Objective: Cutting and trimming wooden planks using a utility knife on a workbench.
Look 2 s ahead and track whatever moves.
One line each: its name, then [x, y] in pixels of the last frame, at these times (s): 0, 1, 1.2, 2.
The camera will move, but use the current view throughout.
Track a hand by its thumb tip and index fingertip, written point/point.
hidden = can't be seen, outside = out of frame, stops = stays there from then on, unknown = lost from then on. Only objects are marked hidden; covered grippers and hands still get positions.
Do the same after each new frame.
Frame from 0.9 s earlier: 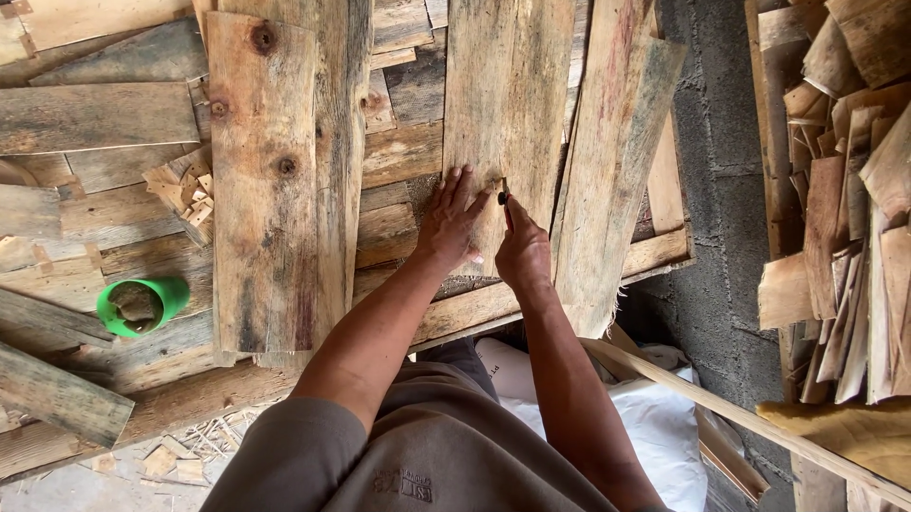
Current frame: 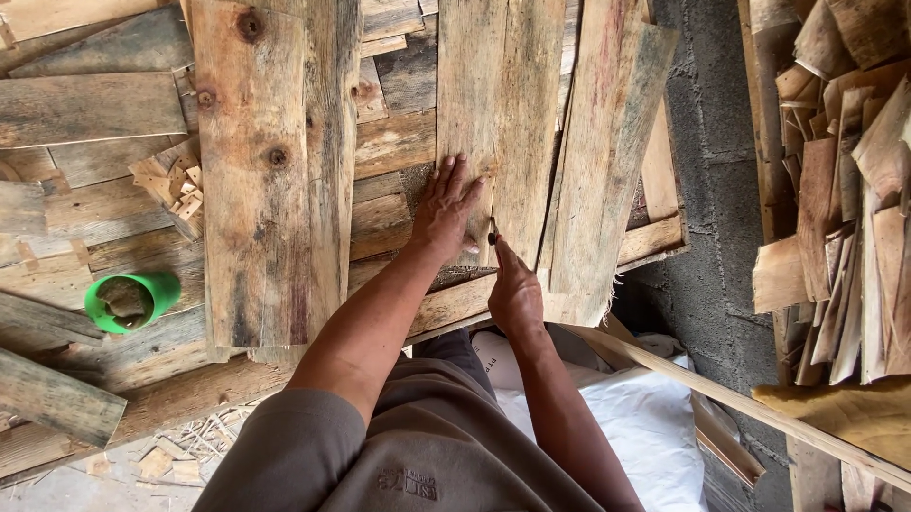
red utility knife: [494, 238] [491, 278] [495, 277] [505, 84]
right hand: [506, 268]/[503, 239] [506, 319]/[500, 274] [514, 309]/[504, 277] [516, 114]/[517, 79]

